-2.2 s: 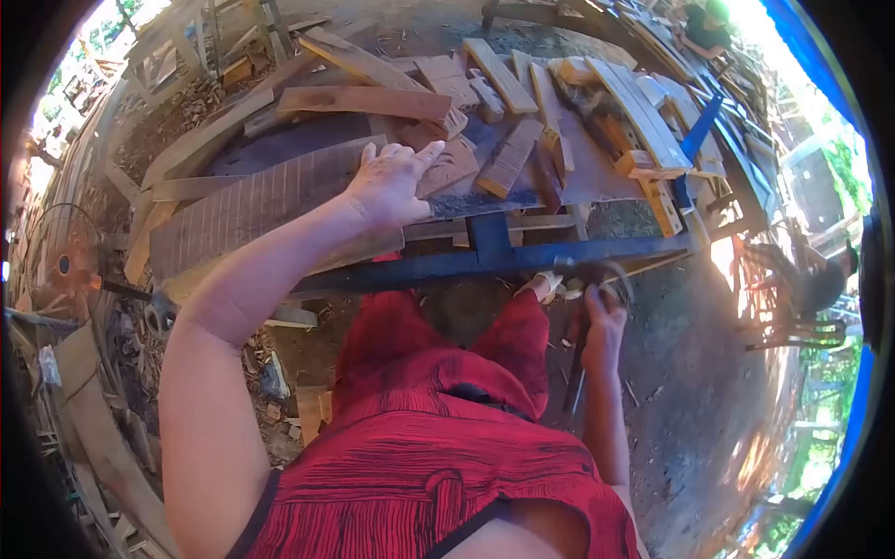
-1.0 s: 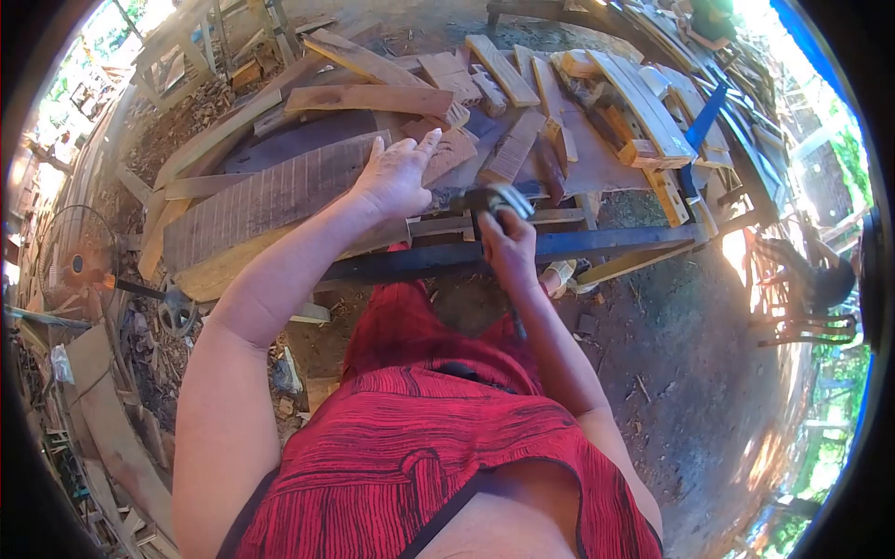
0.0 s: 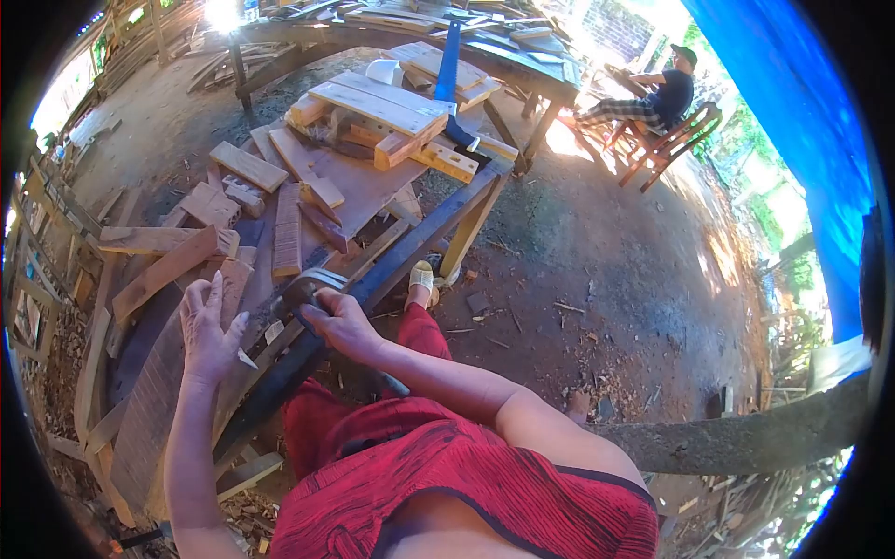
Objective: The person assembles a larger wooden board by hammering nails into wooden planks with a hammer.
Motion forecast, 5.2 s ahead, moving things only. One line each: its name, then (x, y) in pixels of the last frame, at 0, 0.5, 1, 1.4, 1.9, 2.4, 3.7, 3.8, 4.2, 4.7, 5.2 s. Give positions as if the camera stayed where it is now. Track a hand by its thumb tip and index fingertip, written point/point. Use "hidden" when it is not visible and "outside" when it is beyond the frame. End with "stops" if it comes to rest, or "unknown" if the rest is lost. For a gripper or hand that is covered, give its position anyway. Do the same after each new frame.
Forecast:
claw hammer with blue handle: (330, 310) (394, 327) (395, 328) (393, 330) (395, 342) (421, 364) stops
short flat wooden plank: (213, 328) (214, 328) (213, 329) (213, 331) (213, 330) (213, 327) (212, 326) (212, 327) (212, 327) (214, 325) (204, 353)
left hand: (240, 323)/(214, 275) (233, 322)/(223, 288) (235, 322)/(228, 297) stops
right hand: (301, 305)/(303, 309) (371, 320)/(371, 319) (372, 323)/(371, 319) (372, 324)/(373, 321) (371, 346)/(372, 340) (403, 356)/(411, 365) (408, 350)/(417, 363) stops

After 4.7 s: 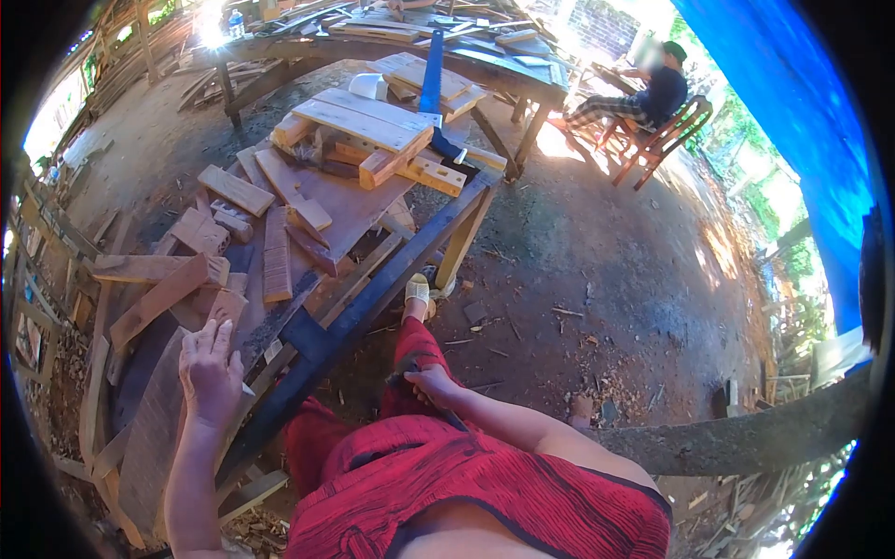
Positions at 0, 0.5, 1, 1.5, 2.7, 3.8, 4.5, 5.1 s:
claw hammer with blue handle: (418, 380) (421, 381) (403, 328) (374, 357) (250, 360) (209, 335) (235, 338) (244, 360)
short flat wooden plank: (207, 358) (200, 385) (201, 386) (192, 385) (156, 427) (168, 420) (171, 421) (226, 425)
left hand: (232, 359)/(224, 322) (226, 370)/(222, 328) (229, 362)/(205, 317) (220, 366)/(205, 312) (179, 414)/(163, 356) (188, 412)/(166, 350) (183, 413)/(174, 360) (231, 402)/(182, 359)
right hand: (405, 371)/(412, 382) (407, 372)/(412, 381) (388, 308)/(386, 312) (359, 344)/(356, 343) (233, 361)/(228, 346) (199, 347)/(197, 334) (224, 351)/(224, 340) (215, 349)/(210, 326)

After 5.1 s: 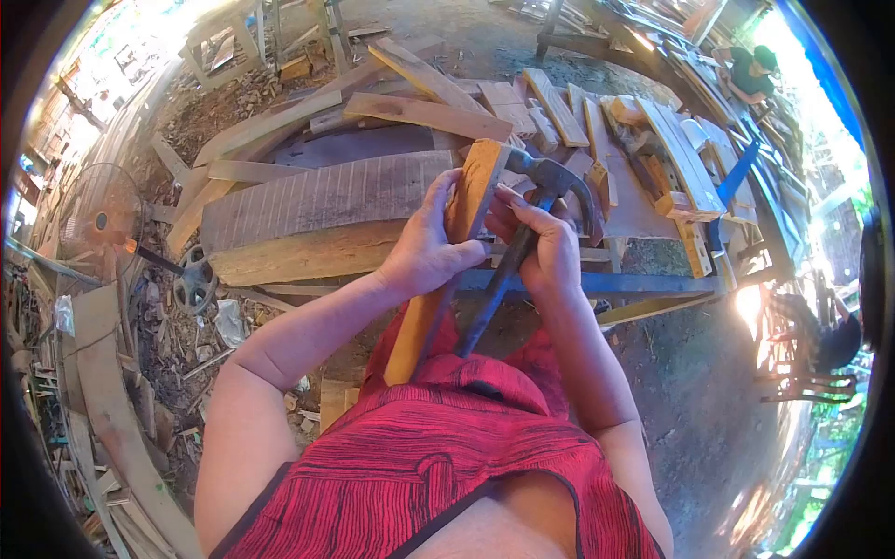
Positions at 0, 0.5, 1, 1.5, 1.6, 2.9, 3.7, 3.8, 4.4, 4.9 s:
claw hammer with blue handle: (524, 235) (539, 250) (548, 259) (576, 236) (573, 240) (571, 277) (512, 174) (499, 168) (483, 153) (469, 157)
short flat wooden plank: (445, 259) (468, 269) (473, 278) (439, 277) (434, 279) (425, 271) (362, 204) (359, 204) stops
left hand: (479, 249)/(459, 177) (508, 260)/(481, 193) (512, 277)/(499, 200) (499, 253)/(489, 197) (493, 253)/(485, 207) (483, 243)/(477, 206) (413, 190)/(396, 180) stops
right hand: (515, 203)/(519, 184) (532, 218)/(546, 206) (545, 228)/(558, 218) (562, 210)/(571, 205) (550, 219)/(560, 208) (565, 231)/(560, 232) (479, 158)/(483, 151) (464, 153)/(469, 141) (449, 142)/(456, 129) (439, 156)/(449, 140)

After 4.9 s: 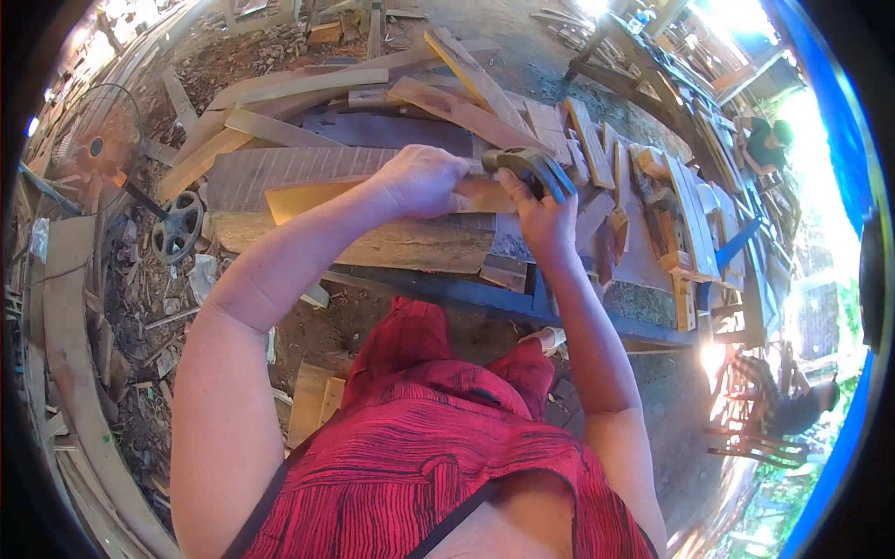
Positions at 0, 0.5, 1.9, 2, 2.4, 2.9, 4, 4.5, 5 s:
claw hammer with blue handle: (534, 186) (551, 188) (568, 185) (543, 190) (541, 188) (562, 196) (568, 346) stops
short flat wooden plank: (399, 196) (397, 201) (401, 210) (400, 212) (397, 211) (393, 212) (411, 231) stops
left hand: (466, 205)/(450, 182) (463, 207)/(446, 185) (467, 213)/(456, 193) (465, 214)/(453, 195) (467, 211)/(455, 193) (463, 215)/(455, 196) (467, 249)/(499, 228) (458, 268)/(485, 238) (465, 260)/(489, 229)
right hand: (507, 176)/(517, 163) (520, 178)/(524, 166) (534, 176)/(542, 163) (509, 186)/(520, 171) (508, 185)/(518, 168) (531, 201)/(536, 180) (556, 328)/(556, 323) (552, 331)/(552, 327) (549, 334)/(551, 329)

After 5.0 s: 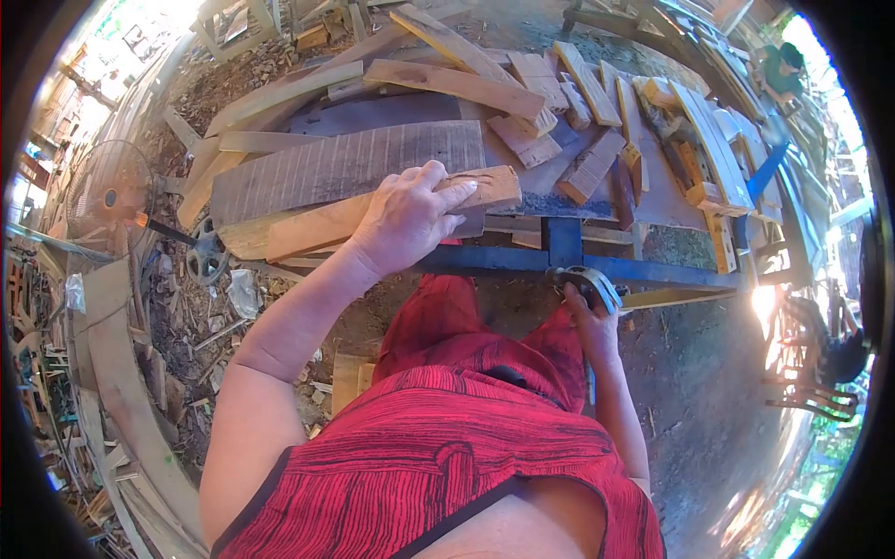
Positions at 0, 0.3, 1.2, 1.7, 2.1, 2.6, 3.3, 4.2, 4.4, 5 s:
claw hammer with blue handle: (589, 305) (592, 268) (517, 111) (490, 150) (491, 153) (575, 191) (553, 209) (567, 221) stops
short flat wooden plank: (392, 210) (381, 198) (384, 202) (384, 201) (384, 201) (386, 190) (396, 188) (486, 230) (490, 251) (598, 209)
left hand: (452, 222)/(470, 186) (442, 195)/(450, 156) (438, 195)/(433, 146) (437, 198)/(432, 147) (438, 198)/(432, 147) (446, 189)/(453, 148) (437, 190)/(473, 156) (524, 152)/(539, 150) (553, 188)/(568, 186) (523, 135)/(537, 140)
right hand: (567, 290)/(571, 284) (571, 251)/(569, 244) (466, 110)/(470, 106) (458, 137)/(468, 126) (464, 140)/(470, 125) (540, 178)/(543, 167) (528, 202)/(539, 183) (538, 165)/(599, 134) (585, 169)/(588, 164) (699, 259)/(694, 255)

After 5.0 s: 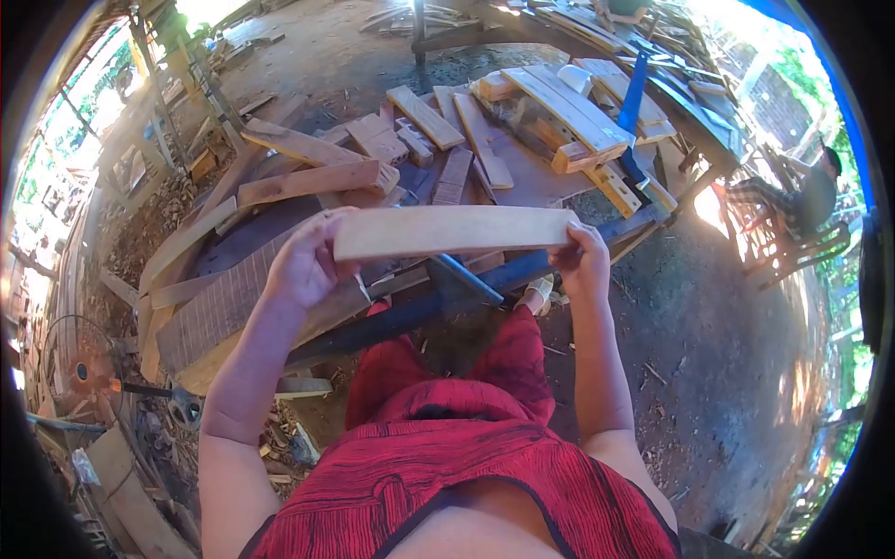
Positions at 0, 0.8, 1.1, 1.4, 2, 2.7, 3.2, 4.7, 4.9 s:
claw hammer with blue handle: (456, 270) (456, 270) (456, 270) (456, 270) (456, 270) hidden hidden (354, 178) (283, 184)
short flat wooden plank: (456, 232) (509, 149) (467, 154) (475, 155) (474, 144) stops
assembled wooden board with cross battens: (564, 112) (564, 112) (564, 112) (563, 110) (532, 81) (230, 229) (221, 267) (230, 264) (232, 262)
left hand: (335, 218)/(354, 212) (464, 83)/(464, 80) (424, 91)/(420, 85) (429, 100)/(415, 89) (387, 65)/(405, 82) (165, 303)/(176, 295) (165, 322)/(130, 312) (267, 210)/(242, 194) (265, 210)/(243, 194)
right hand: (574, 222)/(570, 221) (565, 182)/(572, 172) (583, 164)/(597, 170) (580, 137)/(585, 141) (594, 137)/(583, 135) (305, 218)/(309, 203) (279, 244)/(298, 223) (271, 136)/(294, 141) (186, 165)/(211, 161)

